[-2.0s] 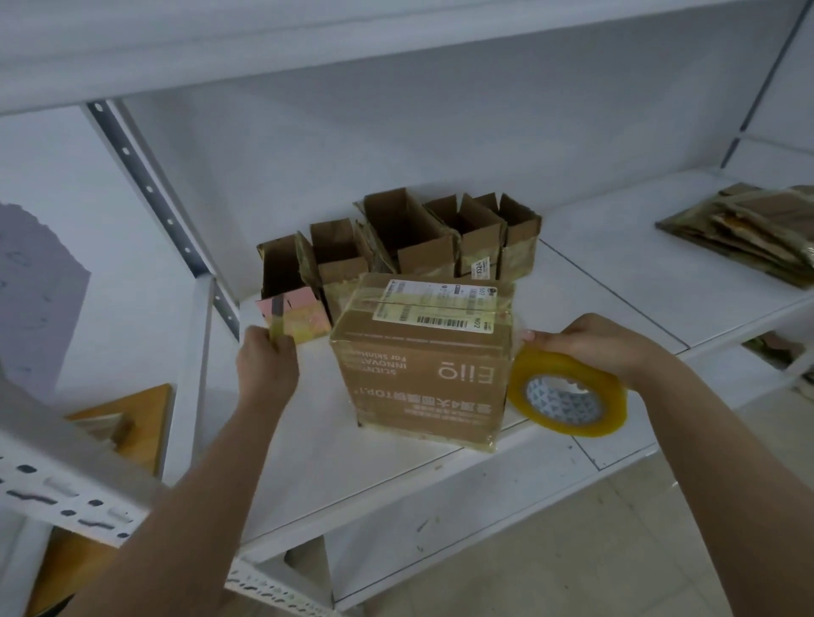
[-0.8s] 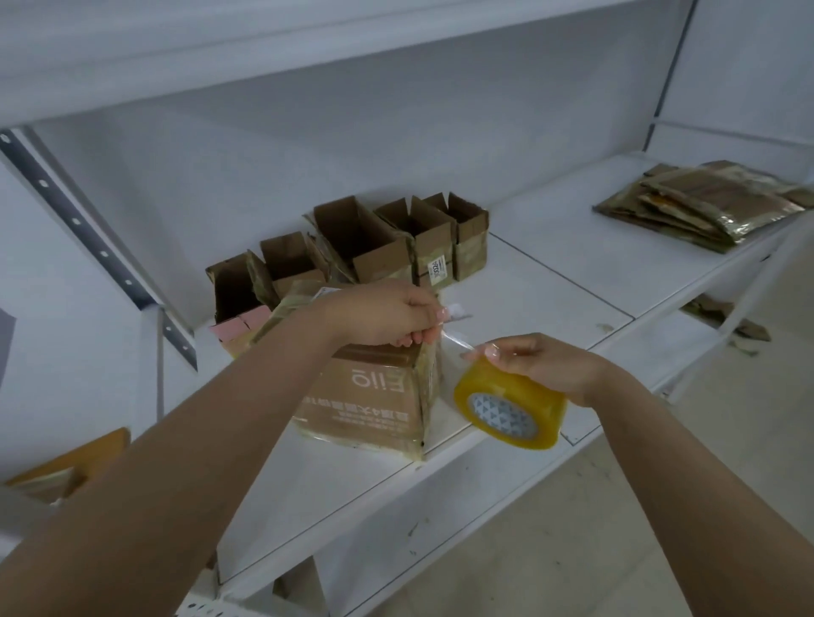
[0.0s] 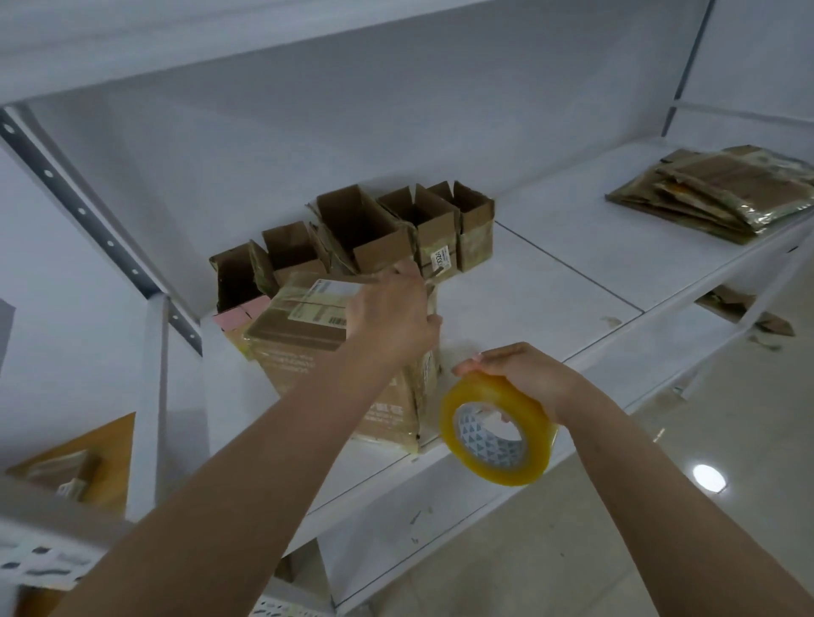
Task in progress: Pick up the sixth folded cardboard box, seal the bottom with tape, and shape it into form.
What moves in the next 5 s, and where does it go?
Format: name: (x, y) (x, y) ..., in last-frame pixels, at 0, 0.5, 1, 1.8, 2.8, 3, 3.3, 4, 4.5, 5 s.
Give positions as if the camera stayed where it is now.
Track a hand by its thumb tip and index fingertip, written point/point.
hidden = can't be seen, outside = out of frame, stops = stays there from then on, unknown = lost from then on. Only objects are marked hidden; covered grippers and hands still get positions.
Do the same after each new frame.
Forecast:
brown Eiio cardboard box with shipping label: (343, 363) (389, 352) (374, 339) (364, 334) stops
yellowish packing tape roll: (496, 429) (524, 403) (526, 356) (475, 363) (501, 338) (513, 349) (526, 348) (489, 391) (474, 394) (475, 399)
yellow utility knife: (460, 305) (471, 304) (374, 311) (389, 262) (246, 284) (232, 312) (217, 318) (273, 358) (286, 361) (245, 323)
left hand: (438, 312)/(404, 278) (452, 345)/(457, 302) (406, 319)/(410, 281) (439, 265)/(425, 292) (290, 272)/(286, 307) (269, 302)/(272, 335) (248, 303)/(255, 338) (298, 347)/(308, 372) (313, 353)/(306, 385) (261, 305)/(272, 332)
right hand: (471, 355)/(455, 371) (502, 330)/(485, 345) (495, 275)/(474, 292) (442, 292)/(440, 293) (462, 277)/(470, 300) (447, 290)/(475, 297) (442, 290)/(479, 294) (428, 335)/(459, 336) (414, 335)/(447, 339) (419, 335)/(449, 344)

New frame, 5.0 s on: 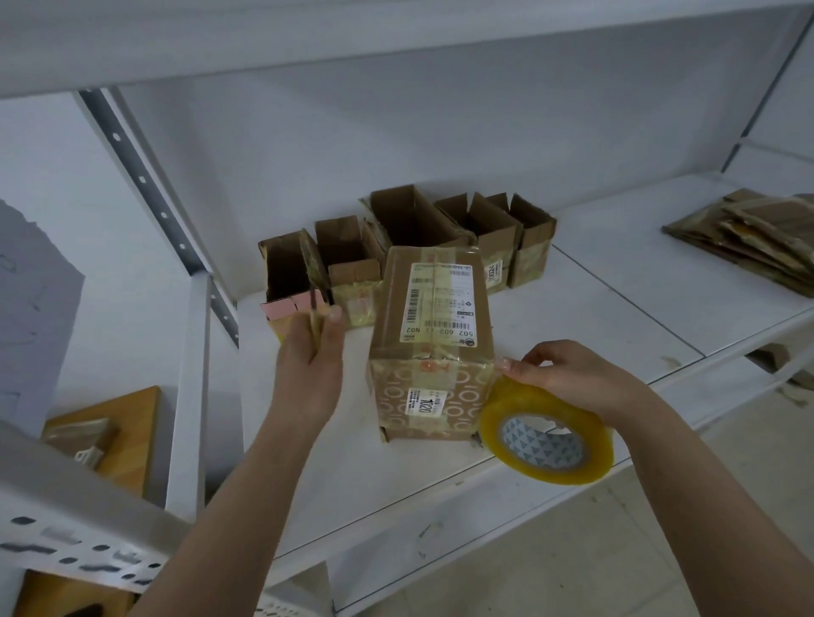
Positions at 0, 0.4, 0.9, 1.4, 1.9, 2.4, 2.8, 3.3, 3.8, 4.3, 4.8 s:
brown Eiio cardboard box with shipping label: (432, 343) (432, 343) (432, 343) (432, 343) (432, 343) (434, 345) (463, 361) (458, 368) (434, 360) (446, 349) (441, 348)
yellowish packing tape roll: (544, 433) (541, 432) (552, 447) (573, 445) (579, 474) (583, 465) (619, 421) (635, 417) (634, 398) (622, 398) (614, 412)
yellow utility knife: (315, 321) (517, 292) (510, 289) (520, 358) (495, 307) (470, 318) (450, 326) (476, 330) (553, 322) (414, 341) (526, 297)
left hand: (335, 305)/(340, 333) (517, 286)/(505, 335) (508, 282)/(500, 325) (513, 347)/(489, 367) (504, 324)/(483, 333) (521, 329)/(471, 258) (459, 360)/(474, 299) (472, 357)/(500, 307) (557, 334)/(520, 285) (422, 367)/(466, 333) (624, 294)/(564, 312)
right hand: (492, 357)/(515, 368) (509, 373)/(510, 375) (506, 385)/(502, 384) (537, 368)/(519, 377) (545, 385)/(527, 398) (552, 377)/(534, 389) (607, 337)/(583, 348) (625, 333)/(602, 346) (639, 320)/(617, 329) (612, 310)/(587, 322) (593, 311)/(563, 325)

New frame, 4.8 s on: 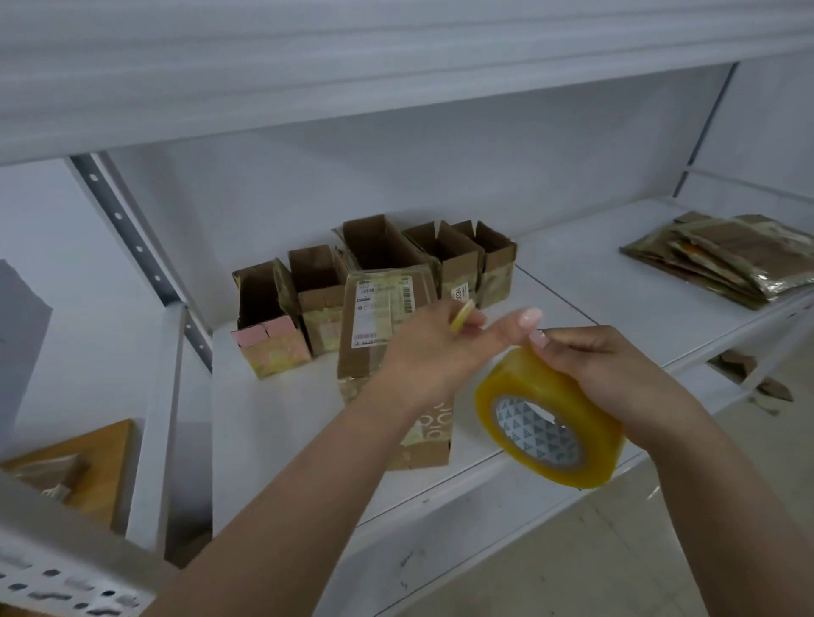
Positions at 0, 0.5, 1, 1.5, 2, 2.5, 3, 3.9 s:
yellowish packing tape roll: (548, 419) (544, 429) (563, 419) (572, 405) (553, 383) (516, 414) (514, 414) (517, 436)
yellow utility knife: (463, 315) (457, 318) (359, 313) (253, 346) (260, 353) (319, 385) (312, 397) (455, 297)
left hand: (539, 311)/(501, 328) (491, 331)/(474, 344) (394, 316)/(385, 334) (289, 340)/(287, 368) (294, 352)/(296, 376) (335, 383)/(344, 411) (330, 380)/(331, 415) (445, 301)/(444, 337)
right hand: (526, 327)/(501, 341) (519, 367)/(513, 356) (577, 388)/(525, 385) (527, 341)/(527, 351) (498, 330)/(511, 331) (469, 362)/(484, 360) (468, 357)/(480, 359) (472, 383)/(469, 385)

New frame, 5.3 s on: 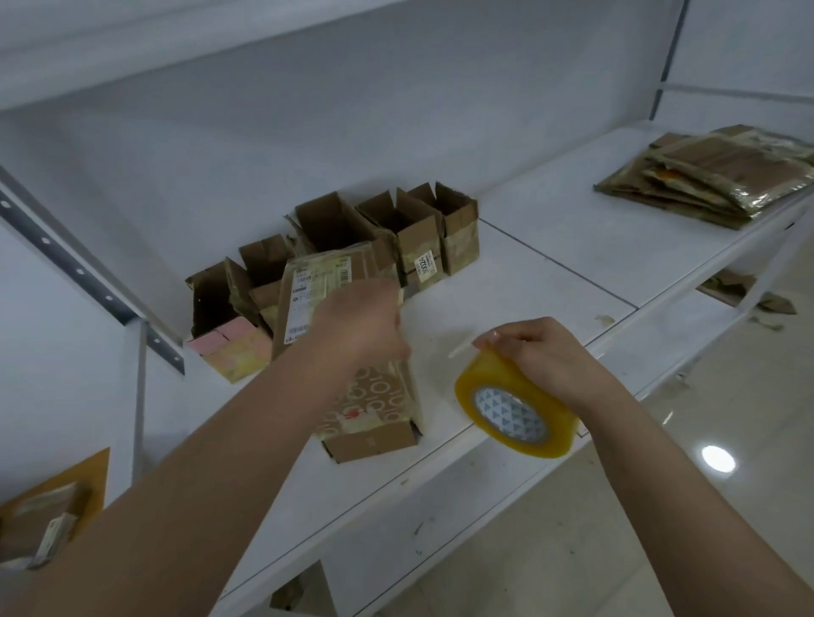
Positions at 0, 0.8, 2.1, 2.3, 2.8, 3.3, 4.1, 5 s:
brown Eiio cardboard box with shipping label: (350, 359) (338, 347) (338, 347) (338, 353) (342, 355) (337, 357) (339, 354) (340, 368)
yellowish packing tape roll: (516, 403) (495, 332) (404, 367) stops
yellow utility knife: hidden (447, 300) (266, 453) (247, 468) stops
left hand: (407, 338)/(391, 315) (478, 309)/(476, 326) (257, 347)/(262, 325) (319, 356)/(304, 335) (320, 376)/(285, 333) (265, 378)/(267, 333) (293, 376)/(294, 339) (269, 365)/(271, 325)
right hand: (489, 327)/(468, 341) (499, 274)/(490, 283) (377, 305)/(382, 287) (345, 344)/(368, 306) (362, 365)/(384, 315) (370, 361)/(379, 315) (381, 360)/(383, 314) (389, 323)/(397, 273)

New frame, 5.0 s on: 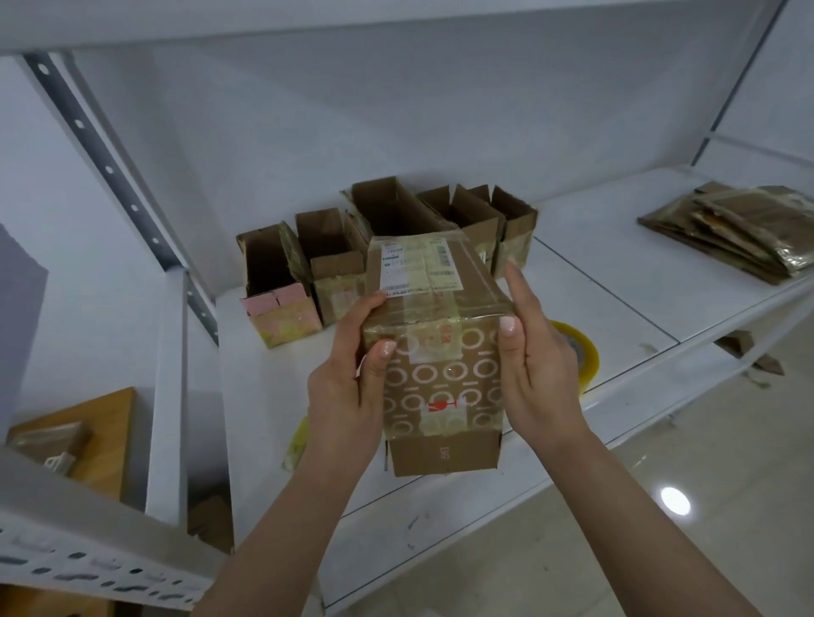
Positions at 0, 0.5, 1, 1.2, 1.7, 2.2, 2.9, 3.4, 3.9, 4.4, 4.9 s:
brown Eiio cardboard box with shipping label: (439, 350) (434, 343) (419, 355) (408, 347) (423, 346) (425, 311) (401, 275) (397, 329) (395, 328) (394, 320) (411, 342)
yellowish packing tape roll: (572, 355) (572, 355) (572, 355) (572, 355) (572, 355) (572, 355) (572, 355) (572, 355) (526, 368) (592, 363) (575, 348)
left hand: (381, 334)/(386, 295) (381, 339)/(381, 309) (399, 321)/(389, 309) (376, 297)/(378, 281) (440, 363)/(364, 290) (385, 351)/(340, 285) (350, 298)/(319, 224) (357, 338)/(318, 280) (437, 329)/(419, 242) (430, 319)/(416, 240) (443, 375)/(442, 275)
right hand: (517, 313)/(507, 266) (503, 330)/(493, 292) (479, 338)/(475, 285) (455, 338)/(469, 310) (430, 263)/(429, 240) (438, 243)/(432, 239) (440, 230)/(431, 213) (510, 291)/(496, 280) (493, 411)/(500, 397) (562, 394)/(568, 376) (484, 306)/(455, 284)

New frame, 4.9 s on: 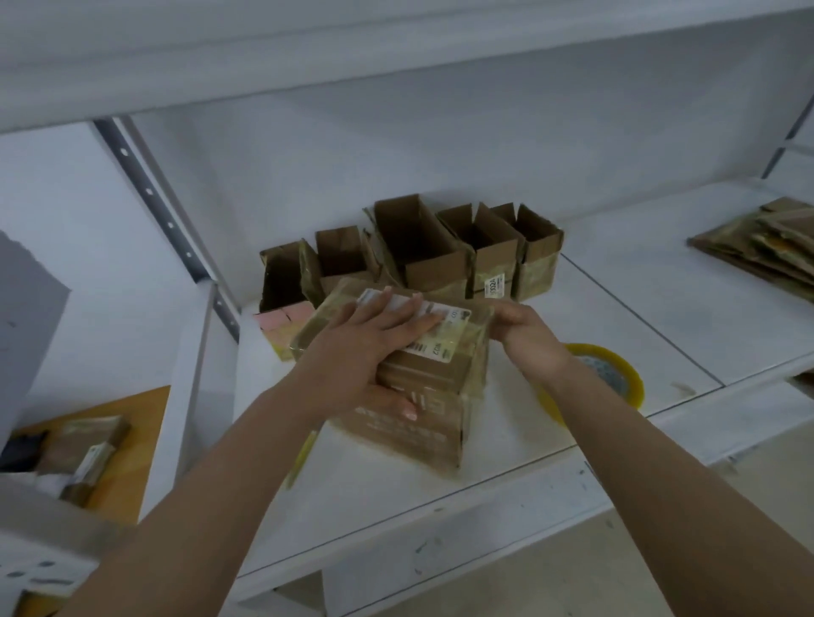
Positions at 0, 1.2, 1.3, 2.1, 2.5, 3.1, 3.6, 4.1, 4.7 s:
brown Eiio cardboard box with shipping label: (401, 371) (415, 360) (415, 362) (420, 362) (417, 363) (423, 364) (420, 362) (421, 361) (424, 352)
left hand: (425, 411)/(435, 305) (396, 381)/(370, 332) (391, 383)/(364, 333) (370, 370)/(386, 336) (385, 372)/(383, 329) (408, 380)/(397, 328) (405, 378)/(394, 329) (397, 379)/(390, 322) (336, 349)/(378, 340)
right hand: (488, 336)/(456, 312) (441, 381)/(460, 327) (442, 382)/(465, 328) (453, 384)/(472, 328) (459, 379)/(472, 329) (487, 365)/(489, 325) (474, 378)/(487, 323) (480, 376)/(492, 320) (486, 367)/(479, 339)

